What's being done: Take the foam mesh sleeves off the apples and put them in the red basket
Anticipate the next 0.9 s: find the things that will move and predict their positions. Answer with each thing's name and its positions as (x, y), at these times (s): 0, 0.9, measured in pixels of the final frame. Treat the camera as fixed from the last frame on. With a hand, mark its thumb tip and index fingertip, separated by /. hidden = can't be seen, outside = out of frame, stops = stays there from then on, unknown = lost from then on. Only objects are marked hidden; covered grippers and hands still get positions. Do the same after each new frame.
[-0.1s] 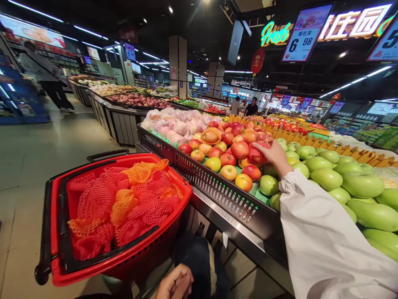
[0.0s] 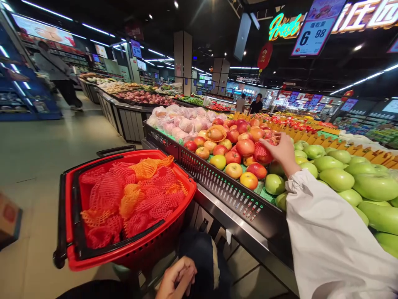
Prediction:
left hand: (194, 261)/(195, 276) (162, 210)/(157, 197)
right hand: (260, 141)/(274, 135) (258, 141)/(262, 143)

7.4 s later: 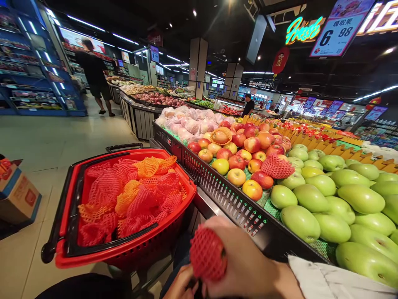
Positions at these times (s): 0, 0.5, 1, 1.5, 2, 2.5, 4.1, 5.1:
red foam mesh sleeve: (207, 253) (254, 155) (248, 165) (246, 166) (250, 160) (252, 162) (247, 153) (271, 142)
red apple: (212, 253) (257, 155) (249, 163) (248, 165) (254, 164) (256, 164) (247, 155) (272, 145)
orange-red apple: (252, 189) (252, 189) (252, 189) (252, 189) (252, 189) (249, 186) (281, 149) (309, 147)
red foam mesh sleeve: hidden hidden hidden (123, 213) (145, 213) hidden hidden hidden
left hand: (192, 292)/(208, 267) (173, 247)/(182, 237) (159, 206)/(152, 199) (130, 206)/(125, 199) (147, 214)/(144, 220) (149, 215)/(160, 194) (255, 163)/(242, 148) (275, 151)/(264, 139)
right hand: (202, 291)/(196, 236) (254, 164)/(253, 145) (240, 171)/(240, 160) (239, 171)/(238, 161) (247, 165)/(250, 169) (242, 185)/(255, 181) (278, 145)/(284, 146) (298, 141)/(304, 145)

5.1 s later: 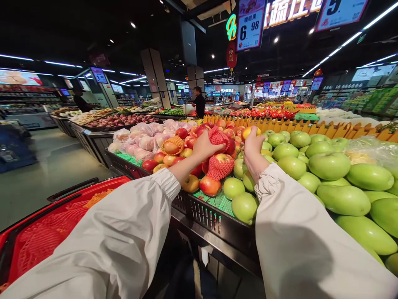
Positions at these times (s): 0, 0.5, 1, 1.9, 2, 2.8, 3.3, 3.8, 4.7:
red foam mesh sleeve: (219, 139) (211, 149) stops
orange-red apple: (251, 134) (243, 134) (159, 225) (159, 259) (158, 258) (144, 268) (139, 256) (163, 258) (149, 256)
red foam mesh sleeve: hidden hidden (154, 227) (160, 234) (165, 235) (158, 229) (165, 242) (168, 257) (155, 252)
left hand: (224, 146)/(212, 137) (200, 154)/(195, 142) (157, 228)/(152, 231) (162, 261)/(169, 226) (160, 260)/(167, 224) (142, 278)/(153, 232) (130, 262)/(137, 249) (146, 260)/(165, 241) (132, 252)/(164, 231)
right hand: (240, 131)/(249, 132) (241, 130)/(247, 128) (154, 240)/(159, 215) (162, 235)/(160, 234) (164, 233)/(171, 232) (159, 222)/(176, 219) (151, 239)/(152, 248) (174, 261)/(170, 264) (161, 267)/(150, 245)

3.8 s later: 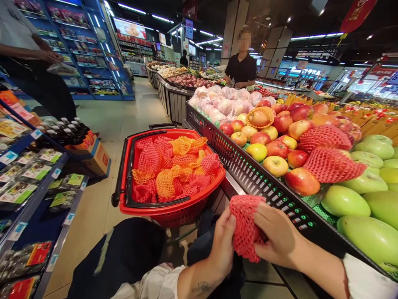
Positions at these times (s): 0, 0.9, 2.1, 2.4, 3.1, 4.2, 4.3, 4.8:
orange-red apple: (244, 224) (232, 214) (337, 140) (304, 149) (283, 162) hidden hidden hidden
red foam mesh sleeve: (247, 226) (236, 214) (339, 139) (306, 147) (283, 162) stops
yellow apple: (275, 166) (275, 166) (277, 164) (239, 153) (226, 180) hidden hidden (238, 178)
red foam mesh sleeve: hidden hidden hidden hidden hidden (271, 210) (263, 206) (248, 197)
left hand: (233, 217)/(241, 209) (218, 201)/(239, 199) (286, 171)/(278, 156) (230, 154)/(228, 147) (216, 181)/(216, 174) (270, 207)/(255, 187) (258, 200)/(244, 184) (245, 193)/(233, 176)
right hand: (251, 233)/(249, 233) (240, 230)/(236, 206) (308, 144)/(347, 126) (283, 158)/(310, 130) (268, 171)/(283, 137) (255, 196)/(249, 180) (252, 198)/(249, 179) (259, 185)/(254, 186)

